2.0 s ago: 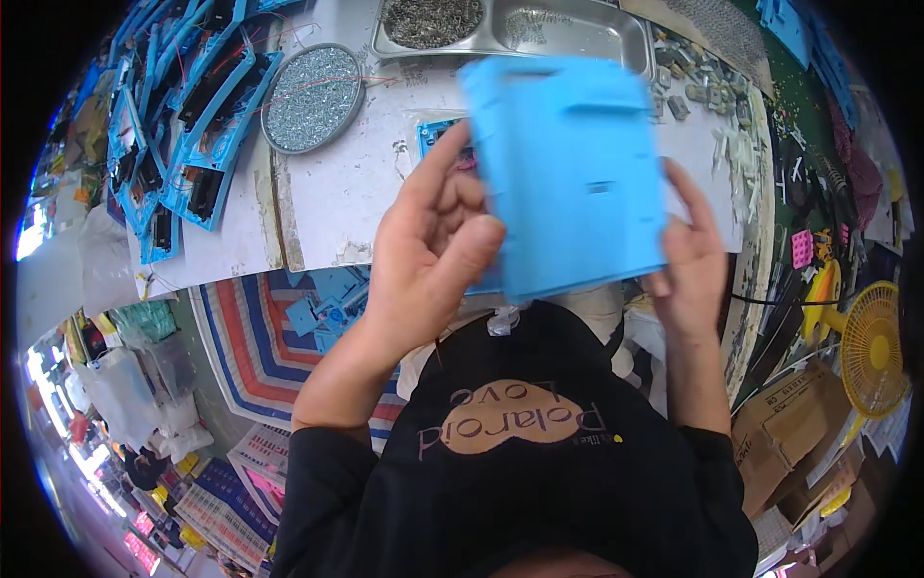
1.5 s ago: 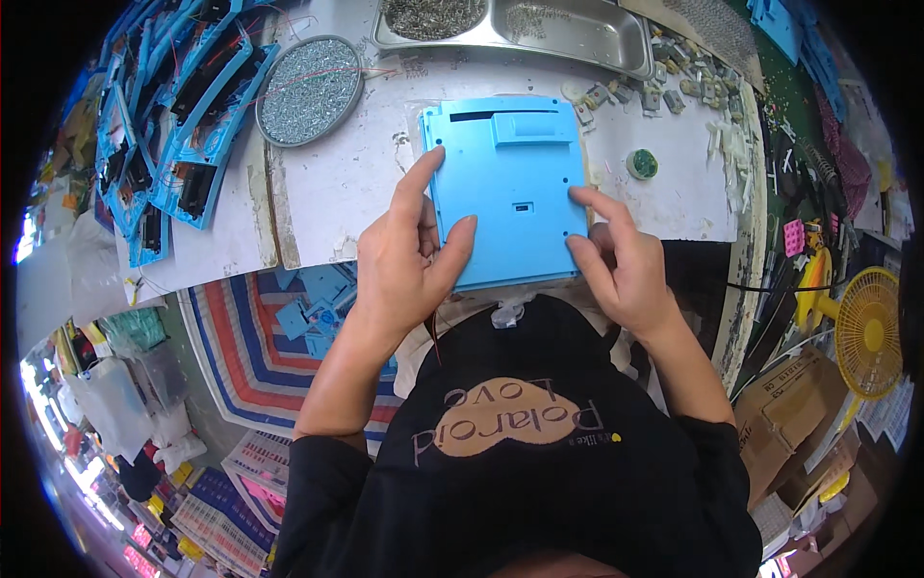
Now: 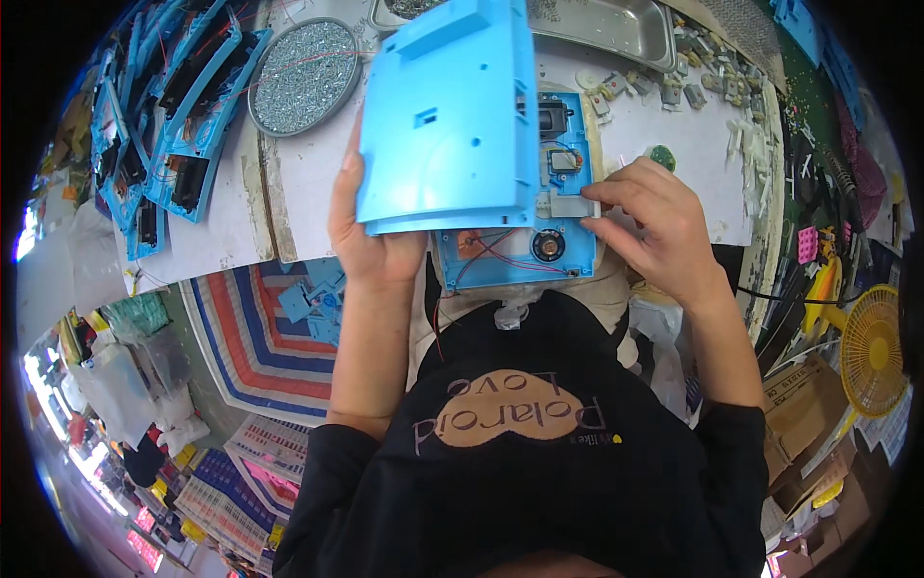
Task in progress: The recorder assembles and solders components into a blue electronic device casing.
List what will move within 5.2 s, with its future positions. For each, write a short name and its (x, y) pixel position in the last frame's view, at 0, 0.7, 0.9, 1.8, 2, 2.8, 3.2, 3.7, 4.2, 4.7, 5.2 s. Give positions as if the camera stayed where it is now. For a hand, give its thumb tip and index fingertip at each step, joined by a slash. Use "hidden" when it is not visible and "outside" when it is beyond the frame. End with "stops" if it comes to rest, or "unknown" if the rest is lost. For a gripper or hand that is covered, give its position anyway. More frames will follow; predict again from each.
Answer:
blue plastic back cover: (445, 123) (462, 142) (513, 175) (512, 187) stops
left hand: (343, 157)/(371, 104) (358, 178)/(369, 111) (453, 232)/(401, 141) (458, 238)/(429, 178) (462, 242)/(434, 182) (291, 89)/(287, 102) (410, 146)/(406, 152) (445, 144)/(426, 146) (448, 146)/(430, 143) (293, 92)/(287, 92) (482, 151)/(480, 142)
right hand: (590, 223)/(592, 192) (611, 231)/(625, 154) (589, 255)/(621, 170) (572, 250)/(552, 188) (581, 244)/(551, 186) (335, 71)/(334, 63) (326, 60)/(336, 49) (573, 93)/(585, 92) (565, 69)/(569, 59) (312, 69)/(325, 66) (558, 67)/(553, 66)

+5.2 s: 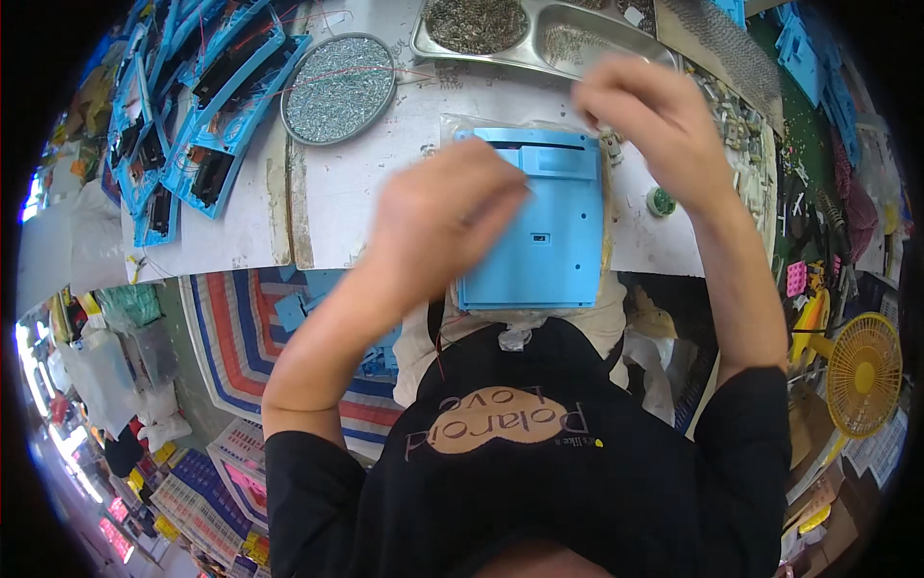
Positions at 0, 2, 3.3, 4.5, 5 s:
gray electric screwdriver: hidden hidden (736, 174) (739, 376) (708, 362)
left hand: (502, 183)/(500, 175) (500, 254)/(505, 246) (504, 222)/(504, 207) (536, 271)/(530, 263) (539, 273)/(536, 266)

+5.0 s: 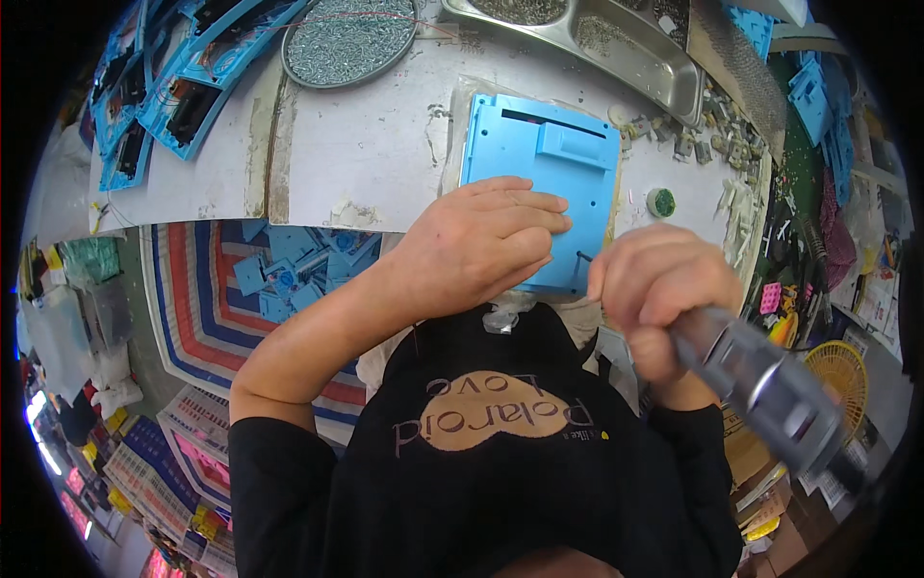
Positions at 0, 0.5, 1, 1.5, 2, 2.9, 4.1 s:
gray electric screwdriver: (729, 364) (754, 303) (773, 133) (816, 182) outside (638, 45) (624, 247)
left hand: (543, 255)/(542, 248) (542, 259)/(538, 249) (542, 266)/(536, 256) (520, 221)/(527, 203) (382, 72)/(373, 54) (364, 52)/(349, 53) (411, 194)/(385, 203)
right hand: (614, 347)/(656, 320) (637, 272)/(676, 247) (669, 102)/(693, 105) (834, 302)/(794, 186) outside (516, 52)/(541, 54) (458, 295)/(492, 227)

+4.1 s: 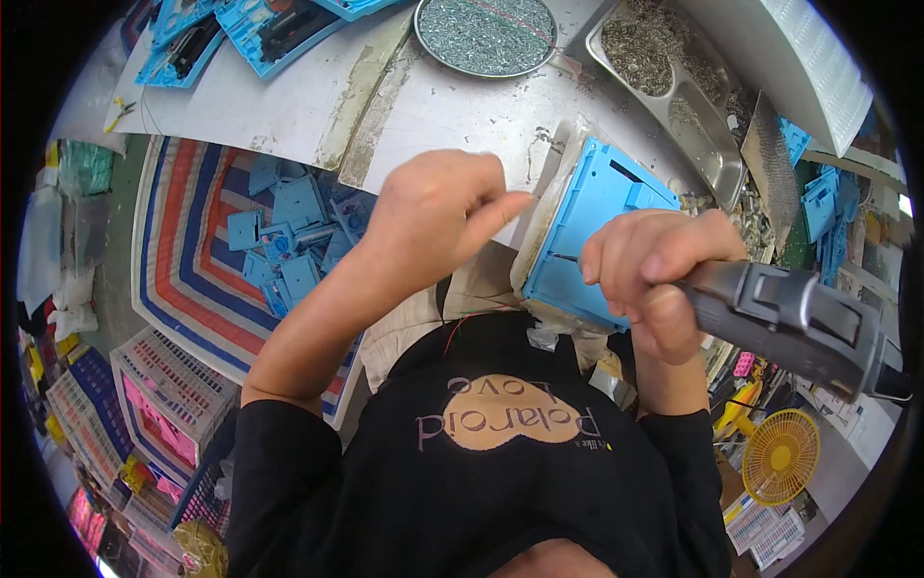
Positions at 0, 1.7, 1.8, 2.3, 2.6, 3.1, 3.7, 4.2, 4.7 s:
gray electric screwdriver: (751, 308) (818, 355) (814, 338) (830, 356) (822, 331) (837, 406) (860, 304) (867, 312) (892, 198)
blue casing with brown circuit board: hidden hidden hidden hidden hidden hidden outside outside (511, 49)
blue casing with circuit board and loose wires: hidden hidden hidden hidden hidden hidden outside outside (358, 98)
left hand: (513, 202)/(488, 202) (599, 268)/(639, 250) (603, 269)/(638, 248) (600, 266)/(632, 246) (604, 267)/(637, 250) (629, 215)/(655, 181) (272, 243)/(262, 248) outside (350, 109)/(409, 90)
right hand: (633, 312)/(658, 268) (780, 321)/(790, 299) (761, 288)/(766, 274) (787, 320)/(790, 281) (760, 286)/(764, 264) (818, 389)/(821, 354) (827, 259)/(826, 242) (840, 271)/(834, 245) (842, 297)/(871, 287)

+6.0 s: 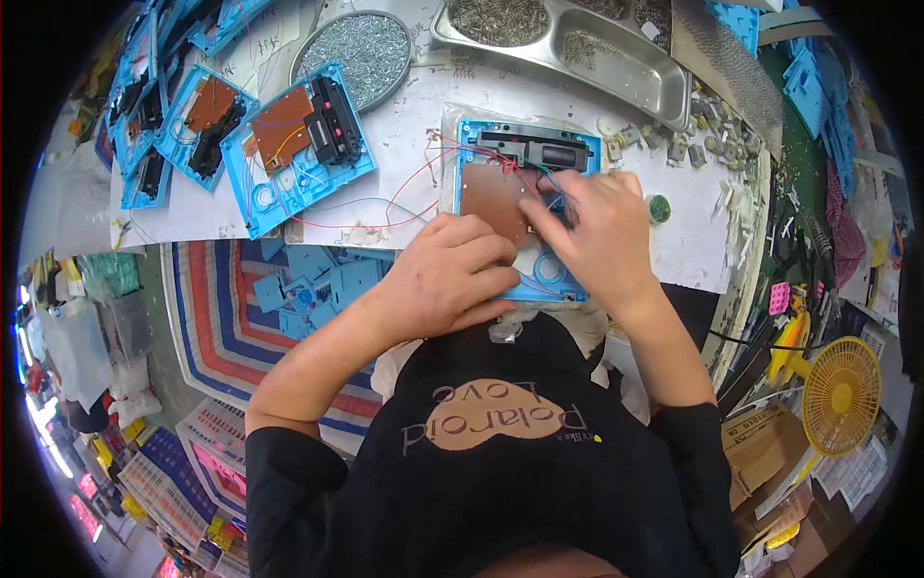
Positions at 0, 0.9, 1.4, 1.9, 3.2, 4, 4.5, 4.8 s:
small round black speaker: hidden hidden hidden hidden (597, 249) (568, 256) stops
left hand: (501, 309)/(510, 283) (443, 309)/(433, 308) (461, 312)/(462, 291) (462, 304)/(468, 289) unknown
right hand: (537, 203)/(558, 199) (484, 315)/(478, 284) (486, 309)/(495, 301) unknown

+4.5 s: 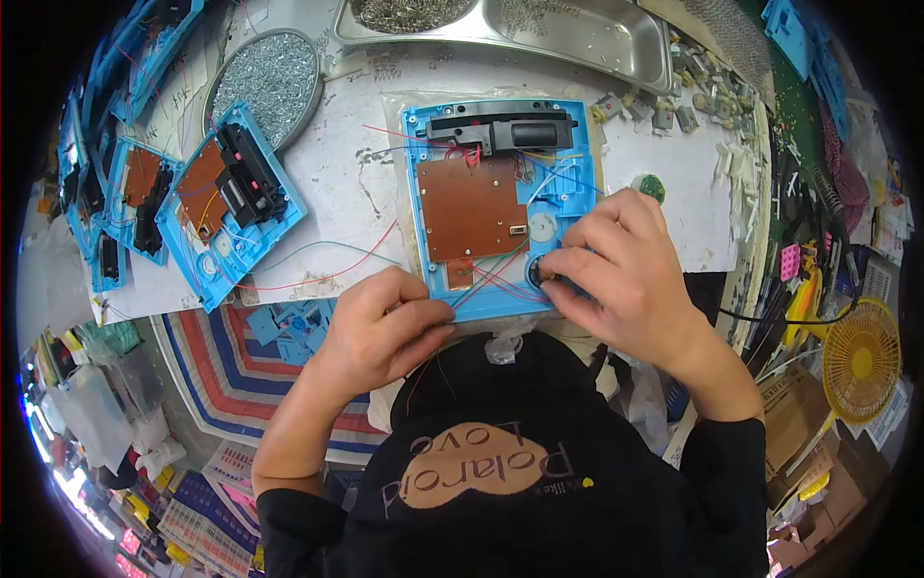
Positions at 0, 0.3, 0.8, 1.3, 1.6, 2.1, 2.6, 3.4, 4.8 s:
white plastic lever: hidden hidden (734, 166) (734, 162) (750, 197) (658, 236) (631, 323) (575, 232) (567, 231)
small metal spring: hidden hidden hidden hidden hidden (587, 217) (571, 338) hidden hidden
left hand: (440, 332)/(444, 314) (441, 337)/(443, 317) (428, 335)/(434, 316) (526, 15)/(525, 10) (553, 16)/(551, 11) (575, 218)/(589, 211) (543, 288)/(548, 279) (504, 255)/(496, 243) (489, 261)/(494, 241)
right hand: (562, 287)/(559, 266) (570, 295)/(567, 259) (729, 188)/(734, 173) (733, 175)/(736, 142) (737, 199)/(737, 175) (652, 270)/(669, 212) (636, 342)/(637, 298) (600, 248)/(600, 219) (708, 233)/(711, 210)

